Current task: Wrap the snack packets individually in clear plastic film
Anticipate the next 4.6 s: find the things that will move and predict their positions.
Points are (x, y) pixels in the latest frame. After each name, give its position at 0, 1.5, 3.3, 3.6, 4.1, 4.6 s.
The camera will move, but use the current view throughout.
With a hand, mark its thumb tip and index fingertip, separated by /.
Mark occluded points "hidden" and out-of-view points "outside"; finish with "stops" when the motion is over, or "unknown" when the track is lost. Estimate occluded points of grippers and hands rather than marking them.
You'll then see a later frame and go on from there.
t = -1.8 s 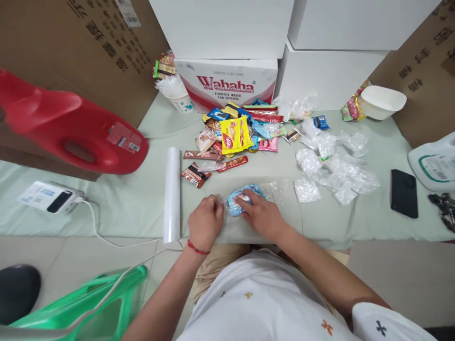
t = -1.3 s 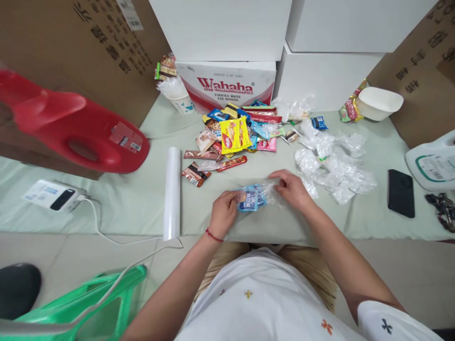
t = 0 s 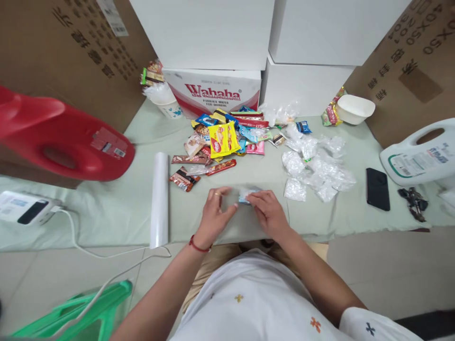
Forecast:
blue snack packets in clear film: (247, 196) (342, 135) stops
clear plastic film sheet: (308, 148) (308, 148) (274, 147) (274, 170) (266, 201) (262, 207)
left hand: (236, 205)/(235, 191) (266, 195)/(270, 198) unknown
right hand: (255, 204)/(241, 200) (349, 127)/(348, 126) (274, 144)/(274, 142) (275, 164)/(276, 168) (271, 194)/(272, 198) (275, 192)/(276, 197)

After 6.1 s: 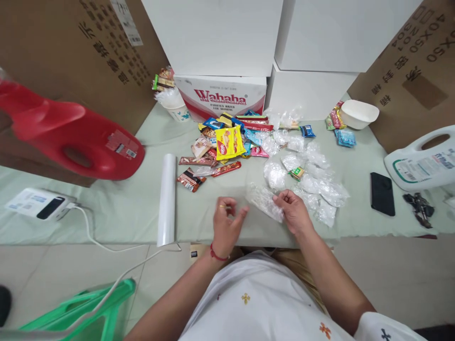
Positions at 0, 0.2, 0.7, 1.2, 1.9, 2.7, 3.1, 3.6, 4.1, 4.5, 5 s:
clear plastic film sheet: (265, 202) (260, 203) (259, 204) (263, 195) (266, 205) (259, 206) (258, 201) (263, 200) (257, 212) (257, 207) (255, 216)
left hand: (251, 208)/(241, 205) (270, 215)/(265, 214) (260, 212)/(256, 212) (248, 201)/(242, 205) (255, 198)/(250, 198) (236, 206)/(247, 205) (236, 231)/(248, 212) (263, 213)/(267, 202) (258, 211)/(251, 212) (237, 213)/(234, 208) (238, 221)/(240, 224)
right hand: (272, 198)/(279, 202) (272, 197)/(271, 202) (264, 211)/(266, 209) (276, 215)/(274, 210) (275, 198)/(275, 201) (278, 189)/(278, 195) (280, 187)/(283, 194) (277, 187)/(276, 198) (273, 195)/(269, 192) (281, 194)/(281, 200) (261, 191)/(263, 197)

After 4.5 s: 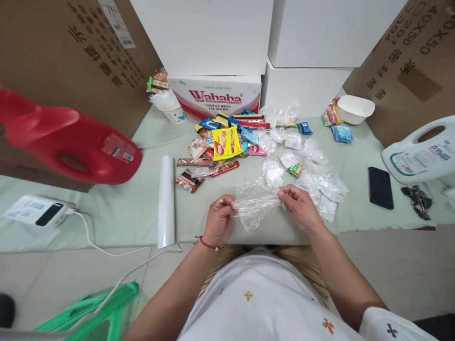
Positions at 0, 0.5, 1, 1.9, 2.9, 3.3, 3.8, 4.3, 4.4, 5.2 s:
clear plastic film sheet: (256, 205) (254, 214) (244, 213) (248, 189) (266, 193) (263, 199) (261, 204) (255, 205) (259, 193) (258, 197)
left hand: (236, 212)/(233, 207) (237, 220)/(239, 223) (224, 215)/(226, 220) (205, 206)/(196, 198) (254, 198)/(253, 201) (252, 202)/(252, 203) (247, 201)/(247, 213) (247, 203)/(244, 212) (248, 203)/(246, 215) (261, 213)/(259, 222)
right hand: (279, 191)/(280, 197) (259, 189)/(261, 195) (251, 196)/(254, 200) (278, 190)/(275, 192) (288, 191)/(287, 195) (284, 202)/(281, 204) (263, 191)/(263, 194) (266, 188)/(268, 191) (274, 177)/(276, 180) (266, 206)/(267, 211)

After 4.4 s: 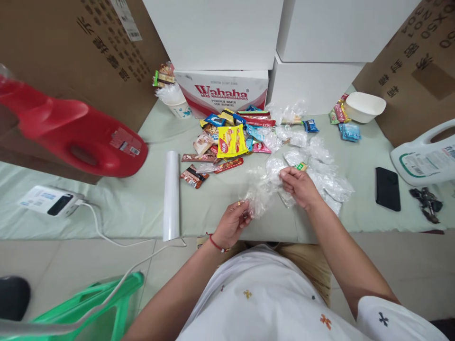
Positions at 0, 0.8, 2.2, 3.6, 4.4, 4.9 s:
clear plastic film sheet: (263, 190) (263, 194) (257, 201) (256, 205) (249, 213) (257, 210)
left hand: (252, 200)/(249, 212) (265, 210)/(262, 219) (218, 200)/(214, 212) (214, 180)/(212, 188) (210, 201)/(208, 204) (234, 211)/(237, 197)
right hand: (279, 174)/(280, 178) (270, 203)/(271, 209) (301, 200)/(304, 205) (300, 210)/(299, 214) (283, 210)/(286, 215) (290, 215)/(290, 213)

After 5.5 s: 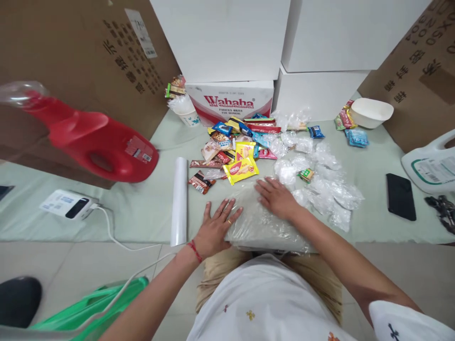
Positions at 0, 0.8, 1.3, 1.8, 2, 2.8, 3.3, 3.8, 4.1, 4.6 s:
clear plastic film sheet: (263, 220) (256, 217) (256, 217) (256, 217) (256, 217) (262, 206) (263, 208) (263, 217) stops
yellow Nabati wafer packet: (241, 170) (240, 172) (259, 205) (254, 200) (254, 200) (254, 200) (254, 200) (258, 205) (257, 205) (261, 205)
yellow Nabati wafer packet: (245, 152) (245, 152) (245, 152) (241, 154) (252, 177) (262, 205) stops
left hand: (232, 243)/(241, 208) (243, 201)/(242, 187) (238, 199)/(240, 185) (239, 199)/(239, 185) (238, 198)/(239, 185) (232, 184)/(236, 169) (241, 180)/(245, 180) (239, 184)/(244, 184) (238, 188)/(244, 187) (238, 201)/(246, 202)
right hand: (259, 198)/(254, 188) (246, 171)/(249, 164) (261, 198)/(264, 193) (241, 154)/(248, 151) (254, 175)/(251, 172) (267, 176)/(262, 162) (271, 192)/(265, 183) (262, 204)/(260, 196) (260, 210)/(254, 195) (270, 193)/(262, 188)

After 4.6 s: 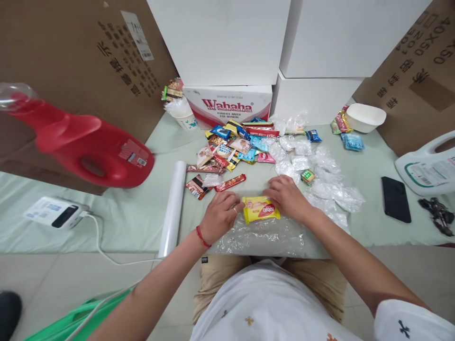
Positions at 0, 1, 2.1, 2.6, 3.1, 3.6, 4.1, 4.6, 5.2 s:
clear plastic film sheet: (260, 224) (261, 210) (250, 206) (256, 205) (253, 209) (254, 209) (277, 221) (365, 166) (352, 139)
yellow Nabati wafer packet: (261, 211) (261, 209) (251, 206) (254, 205) (253, 209) (254, 208) (277, 221) (366, 165) (352, 138)
yellow Nabati wafer packet: (260, 207) (261, 207) (251, 205) (254, 204) (253, 208) (254, 207) (276, 220) (365, 166) (352, 139)
left hand: (238, 207)/(246, 207) (242, 223)/(256, 218) (227, 207)/(227, 209) (247, 209)/(254, 203) (252, 207)/(244, 202) (247, 204)/(244, 207) (277, 216)/(272, 217) (264, 206)/(263, 207) (241, 222)/(242, 218)
right hand: (269, 198)/(262, 193) (276, 194)/(272, 197) (255, 210)/(248, 200) (274, 201)/(272, 189) (264, 202)/(263, 203) (254, 226)/(248, 208) (281, 222)/(282, 200) (369, 160)/(369, 163) (348, 151)/(353, 146)

